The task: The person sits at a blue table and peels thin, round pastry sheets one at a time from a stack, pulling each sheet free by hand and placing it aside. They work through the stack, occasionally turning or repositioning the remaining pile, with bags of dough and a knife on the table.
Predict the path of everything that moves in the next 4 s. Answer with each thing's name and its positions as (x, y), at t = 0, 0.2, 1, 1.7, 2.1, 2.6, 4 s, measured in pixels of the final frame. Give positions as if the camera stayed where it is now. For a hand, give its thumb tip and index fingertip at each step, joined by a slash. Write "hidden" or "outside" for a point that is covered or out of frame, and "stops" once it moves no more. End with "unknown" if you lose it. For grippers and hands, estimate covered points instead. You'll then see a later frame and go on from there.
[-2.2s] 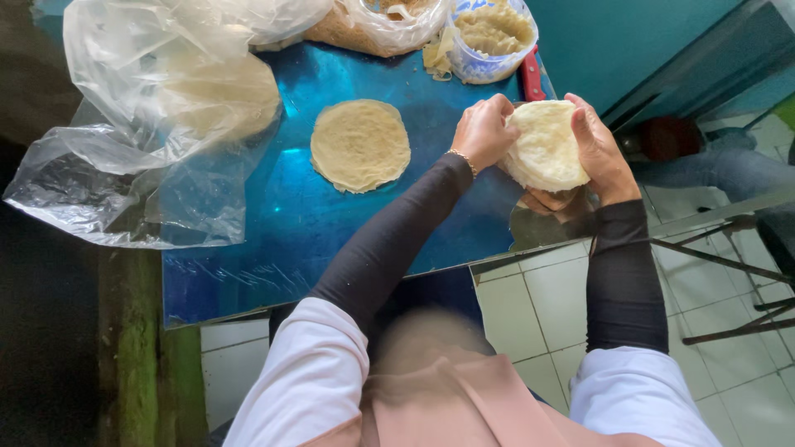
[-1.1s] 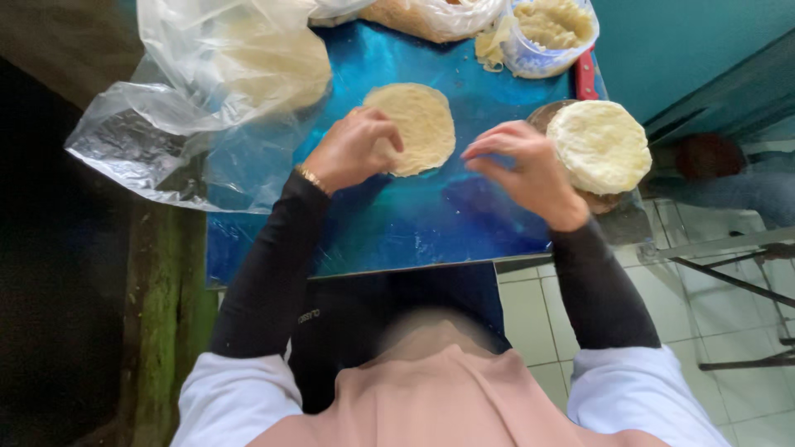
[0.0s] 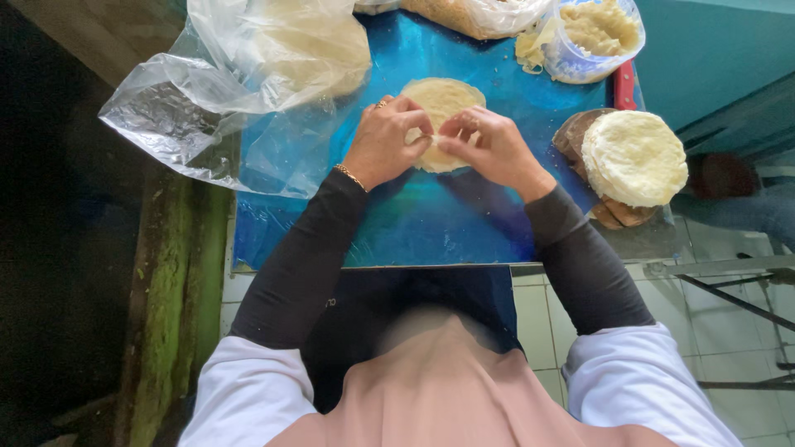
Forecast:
thin round pastry sheet: (441, 118) (442, 117) (439, 113) (443, 109) (442, 112) (453, 99) (686, 164)
left hand: (427, 139)/(424, 137) (426, 140)/(421, 130) (424, 148)/(407, 84) (422, 157)/(405, 83) (422, 156)/(408, 85) (422, 157)/(411, 87) (662, 143)/(649, 142)
right hand: (445, 146)/(447, 137) (438, 145)/(444, 136) (429, 141)/(437, 131) (448, 83)/(458, 80) (429, 99)/(444, 86) (452, 67)/(471, 54) (729, 123)/(724, 127)

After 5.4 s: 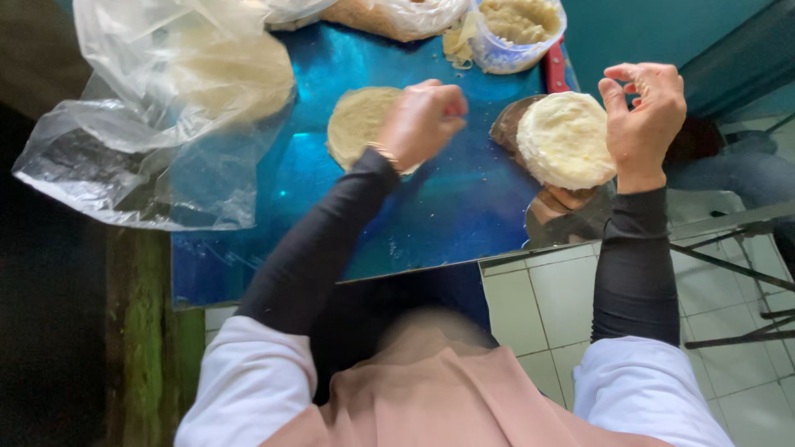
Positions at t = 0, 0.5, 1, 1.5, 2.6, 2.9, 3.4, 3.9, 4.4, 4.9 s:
thin round pastry sheet: (365, 127) (365, 127) (371, 128) (372, 124) (383, 103) (401, 87) (437, 58) (512, 51) (614, 144) (579, 137)
left hand: (459, 123)/(457, 112) (366, 156)/(366, 148) (370, 150)/(366, 144) (363, 150)/(353, 105) (367, 152)/(348, 86) (367, 152)/(349, 88) (366, 152)/(355, 109) (389, 118)/(376, 77) (601, 131)/(597, 116) (563, 108)/(568, 103)
right hand: (601, 86)/(607, 74) (391, 162)/(389, 149) (386, 143)/(391, 137) (377, 130)/(383, 122) (390, 70)/(394, 60) (417, 49)/(423, 42) (461, 15)/(474, 7) (525, 3)/(539, 5) (649, 116)/(654, 115) (605, 104)/(605, 109)

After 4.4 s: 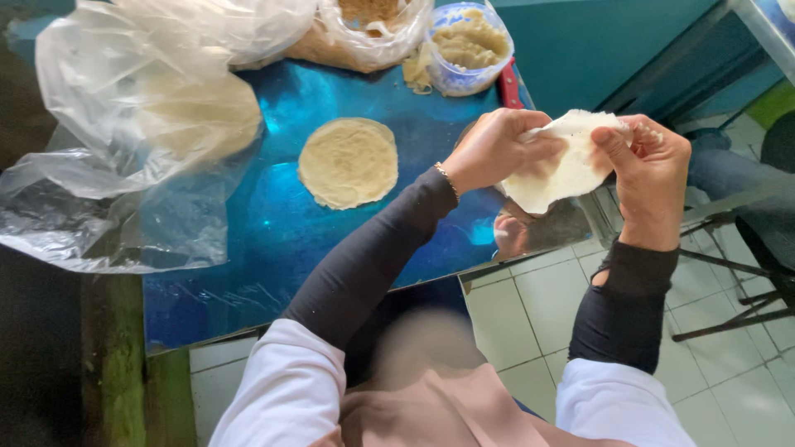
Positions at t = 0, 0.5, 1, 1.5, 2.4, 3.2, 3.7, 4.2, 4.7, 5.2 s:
thin round pastry sheet: (565, 159) (539, 153) (532, 155) stops
thin round pastry sheet: (349, 163) (349, 163) (349, 163) (349, 163) (350, 152) (346, 151) (347, 146) (347, 147) (356, 150) (358, 146)
left hand: (555, 147)/(551, 133) (522, 126)/(527, 121) (502, 129)/(507, 114) (477, 128)/(479, 110) (325, 182)/(323, 178) (324, 182)/(322, 180) (334, 170)/(329, 164) (331, 155)/(329, 149) (332, 164)/(320, 124) (322, 154)/(310, 115)
right hand: (596, 131)/(601, 129) (560, 120)/(561, 125) (548, 128)/(558, 125) (561, 122)/(567, 119) (338, 202)/(344, 190) (333, 198)/(339, 189) (339, 180)/(348, 177) (335, 174)/(348, 149) (359, 138)/(368, 136) (319, 155)/(335, 146)

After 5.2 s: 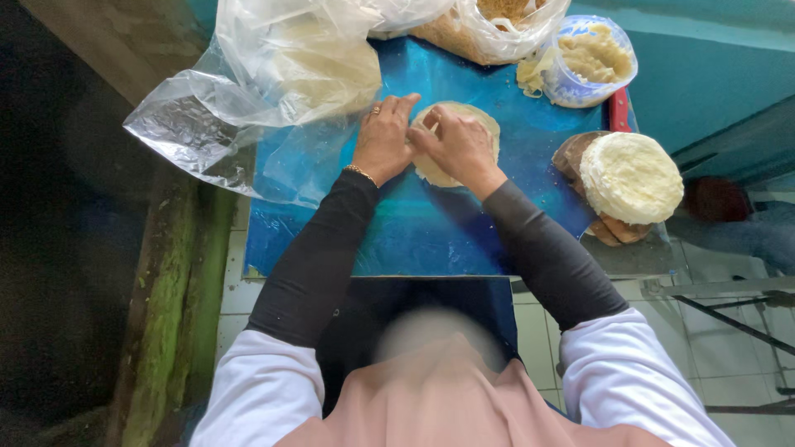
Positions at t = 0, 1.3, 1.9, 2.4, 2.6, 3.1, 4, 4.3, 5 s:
thin round pastry sheet: (457, 134) (564, 96) (473, 156) (456, 151) (470, 146) (462, 141) (458, 126) (466, 131) (458, 136)
thin round pastry sheet: hidden (565, 97) (474, 155) (458, 151) (470, 146) (461, 141) (457, 125) (465, 131) (456, 135)
left hand: (415, 135)/(416, 95) (419, 148)/(424, 130) (447, 134)/(466, 136) (446, 133)/(455, 129) (434, 113)/(433, 104) (450, 125)/(450, 132) (440, 113)/(445, 114) (453, 123)/(453, 117) (448, 117)/(447, 121)
right hand: (416, 135)/(430, 130) (626, 57)/(630, 58) (484, 109)/(482, 114) (486, 115)/(480, 116) (495, 105)/(491, 102) (465, 121)/(457, 120) (468, 119)/(469, 105) (464, 113)/(467, 106) (466, 116)/(467, 116)

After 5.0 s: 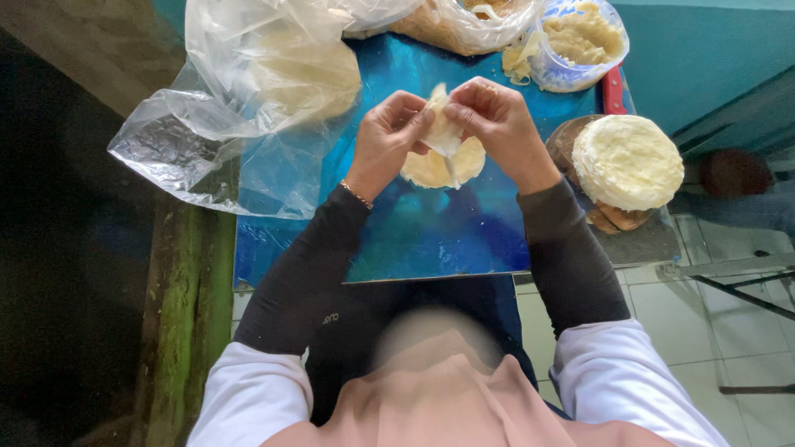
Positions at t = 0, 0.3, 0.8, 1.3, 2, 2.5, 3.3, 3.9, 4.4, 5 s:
thin round pastry sheet: (445, 129) (439, 118) (442, 138) (444, 145) (463, 110) (435, 108) (446, 129) (441, 139) (450, 104) (443, 137)
thin round pastry sheet: (441, 129) (431, 118) (437, 138) (438, 145) (461, 110) (428, 108) (442, 129) (436, 139) (417, 110) (425, 137)
left hand: (431, 111)/(431, 115) (411, 98)/(414, 104) (432, 115)/(426, 109) (427, 120)/(422, 120) (442, 123)/(435, 153) (419, 109)/(426, 99) (424, 142)/(432, 135) (426, 113)/(428, 122) (398, 91)/(404, 102) (418, 105)/(418, 109)
right hand: (449, 108)/(451, 108) (456, 99)/(454, 100) (444, 117)/(441, 112) (443, 123)/(446, 122) (477, 80)/(477, 77) (470, 101)/(469, 97) (475, 90)/(475, 92) (445, 98)/(450, 105) (471, 75)/(475, 90) (447, 95)/(447, 101)

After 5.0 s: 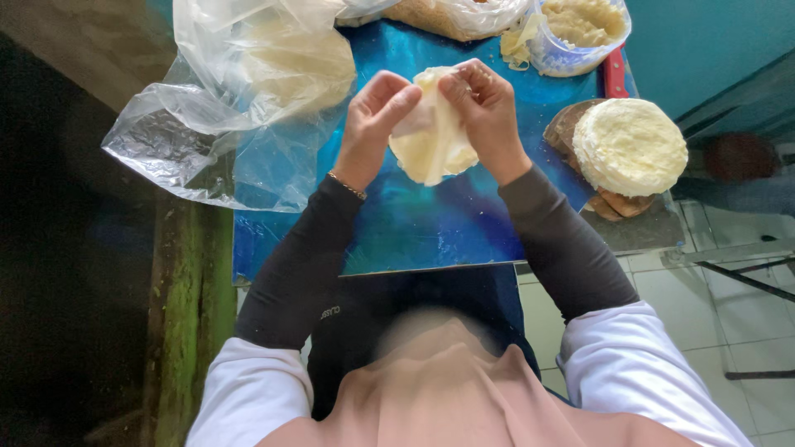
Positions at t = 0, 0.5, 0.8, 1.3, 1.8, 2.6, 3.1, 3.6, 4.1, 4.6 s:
thin round pastry sheet: (441, 124) (456, 100) (468, 96) (518, 87) (631, 153) (624, 149) (627, 147) (633, 148) (625, 152) (637, 150)
thin round pastry sheet: (422, 124) (417, 101) (406, 102) (408, 98) (357, 107) (365, 118) (364, 116) (365, 117) (402, 133) (502, 212)
left hand: (414, 91)/(414, 96) (394, 76)/(400, 77) (366, 65)/(370, 68) (344, 62)/(350, 67) (342, 72)/(345, 73) (347, 77)/(348, 79) (345, 78)/(347, 80) (348, 79)/(349, 79) (405, 104)/(405, 105) (495, 192)/(508, 179)
right hand: (443, 80)/(443, 87) (480, 55)/(478, 68) (505, 44)/(496, 54) (583, 49)/(571, 56) (679, 113)/(665, 117) (602, 145)/(612, 138) (603, 150)/(611, 154) (582, 178)/(595, 162) (681, 163)/(690, 157) (532, 195)/(524, 191)

